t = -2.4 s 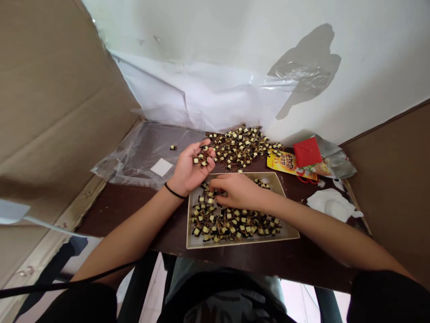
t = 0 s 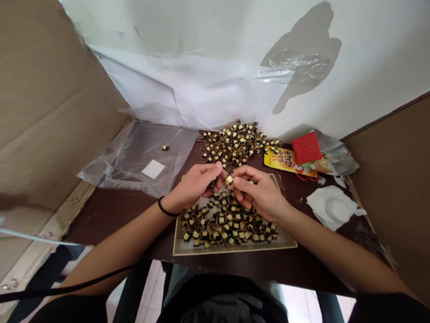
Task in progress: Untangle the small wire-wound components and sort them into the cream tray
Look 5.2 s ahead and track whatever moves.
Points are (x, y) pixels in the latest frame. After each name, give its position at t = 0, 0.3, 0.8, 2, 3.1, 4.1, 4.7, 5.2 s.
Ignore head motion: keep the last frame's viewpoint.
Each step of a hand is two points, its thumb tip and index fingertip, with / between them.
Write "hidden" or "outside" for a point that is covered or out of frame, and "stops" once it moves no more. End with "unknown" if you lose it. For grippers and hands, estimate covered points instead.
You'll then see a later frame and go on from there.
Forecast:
small clump of yellow-and-black wire-wound components: (235, 183) (236, 182) (240, 184) (241, 180) (238, 194) (242, 193) (243, 193) (245, 196)
left hand: (227, 164)/(226, 181) (230, 172)/(225, 184) (229, 173)/(224, 187) (225, 166)/(221, 177) (231, 178)/(228, 179) (235, 178)/(224, 184) stops
right hand: (230, 179)/(233, 181) (232, 180)/(235, 179) (230, 186)/(235, 183) (246, 160)/(233, 165) (232, 183)/(226, 191) (230, 181)/(234, 188) stops

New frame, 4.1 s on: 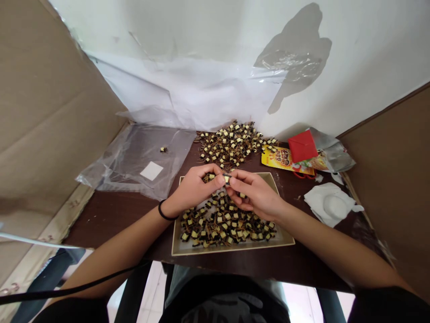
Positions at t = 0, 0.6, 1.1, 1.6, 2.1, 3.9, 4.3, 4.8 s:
bunch of yellow-and-black wire-wound components: (208, 179) (209, 179) (209, 179) (209, 178) (198, 165) outside (110, 199) (104, 198)
left hand: (231, 177)/(221, 183) (229, 175)/(221, 185) (231, 177)/(222, 182) (229, 179)/(230, 177) (203, 149)/(210, 157) unknown
right hand: (226, 180)/(231, 187) (227, 180)/(233, 189) (228, 182)/(232, 189) (228, 183)/(232, 190) (230, 174)/(229, 179) (223, 195)/(220, 209) (234, 179)/(230, 192) (254, 163)/(247, 165)

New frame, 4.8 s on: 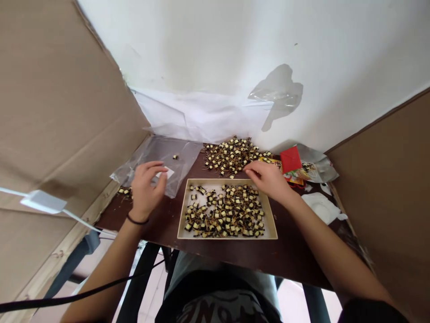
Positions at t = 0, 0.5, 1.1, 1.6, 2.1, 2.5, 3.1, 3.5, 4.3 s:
single yellow-and-black wire-wound component: (175, 157) (175, 157) (175, 157) (175, 157) (200, 145) (224, 171) stops
left hand: (164, 173)/(167, 172) (215, 156)/(217, 159) (217, 171)/(224, 173) (172, 156)/(172, 150) (201, 146)/(202, 152) (222, 167)/(224, 171) stops
right hand: (247, 170)/(242, 172) (233, 156)/(231, 154) (243, 145)/(247, 142) (235, 159)/(232, 147) (228, 166)/(223, 157) (223, 172)/(222, 165) stops

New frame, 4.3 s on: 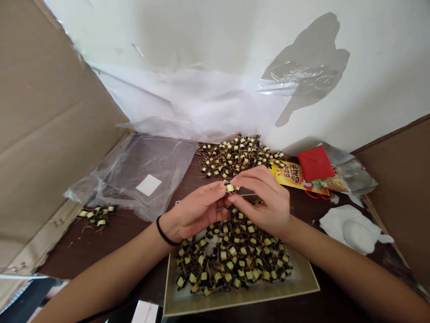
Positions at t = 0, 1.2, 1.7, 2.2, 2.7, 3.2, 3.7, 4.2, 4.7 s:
single yellow-and-black wire-wound component: (230, 188) (231, 186) (234, 191) (235, 193) (231, 191) (234, 187) (235, 190) (231, 192) (234, 198)
left hand: (231, 186)/(233, 191) (231, 189)/(232, 188) (237, 196)/(238, 195) (235, 197)/(239, 195) (238, 192)/(232, 205) (236, 188)/(232, 197) (235, 197)/(234, 197) (231, 187)/(234, 194) (234, 193)/(241, 201)
right hand: (231, 195)/(230, 186) (251, 176)/(242, 167) (234, 187)/(237, 191) (235, 180)/(241, 188) (234, 196)/(231, 189) (235, 190)/(236, 185) (237, 194)/(237, 188) (232, 217)/(238, 193) (229, 206)/(232, 189)

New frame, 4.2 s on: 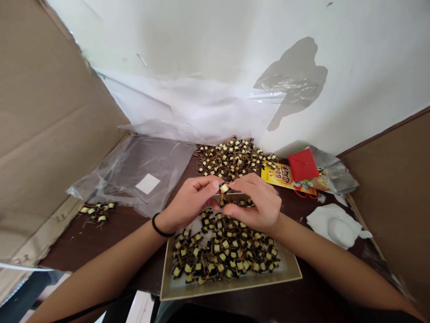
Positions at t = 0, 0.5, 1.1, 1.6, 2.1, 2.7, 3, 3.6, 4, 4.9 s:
single yellow-and-black wire-wound component: (224, 188) (226, 194) (226, 192) (226, 192) (224, 190) (222, 187) (219, 179) (224, 182) (225, 188) (225, 183)
left hand: (223, 184)/(227, 191) (226, 189)/(233, 197) (228, 194)/(230, 192) (230, 195)/(229, 196) (228, 191)/(230, 196) (225, 187)/(227, 192) (218, 176)/(230, 178) (224, 183)/(230, 177) (227, 186)/(222, 195) (226, 184)/(224, 187)
right hand: (223, 210)/(229, 189) (221, 201)/(224, 185) (234, 190)/(231, 188) (233, 194)/(229, 197) (234, 193)/(228, 196) (236, 193)/(227, 195) (236, 184)/(229, 184) (228, 186)/(227, 193) (227, 182)/(229, 193) (232, 176)/(230, 183)

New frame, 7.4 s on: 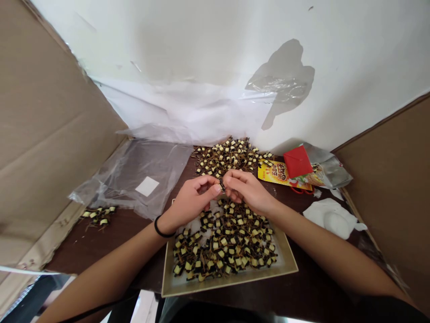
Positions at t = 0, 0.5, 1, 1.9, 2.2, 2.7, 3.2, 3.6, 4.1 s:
left hand: (224, 187)/(221, 191) (225, 188)/(222, 189) (227, 189)/(223, 190) (223, 189)/(219, 197) (222, 192)/(219, 196) (221, 189)/(218, 199) (222, 188)/(216, 201) (223, 188)/(217, 199) (223, 190)/(219, 199)
right hand: (222, 178)/(227, 188) (228, 170)/(231, 182) (222, 181)/(230, 190) (223, 187)/(214, 184) (223, 188)/(215, 179) (221, 193)/(218, 184) (221, 197)/(219, 184) (220, 193)/(218, 188) (221, 191)/(217, 188)

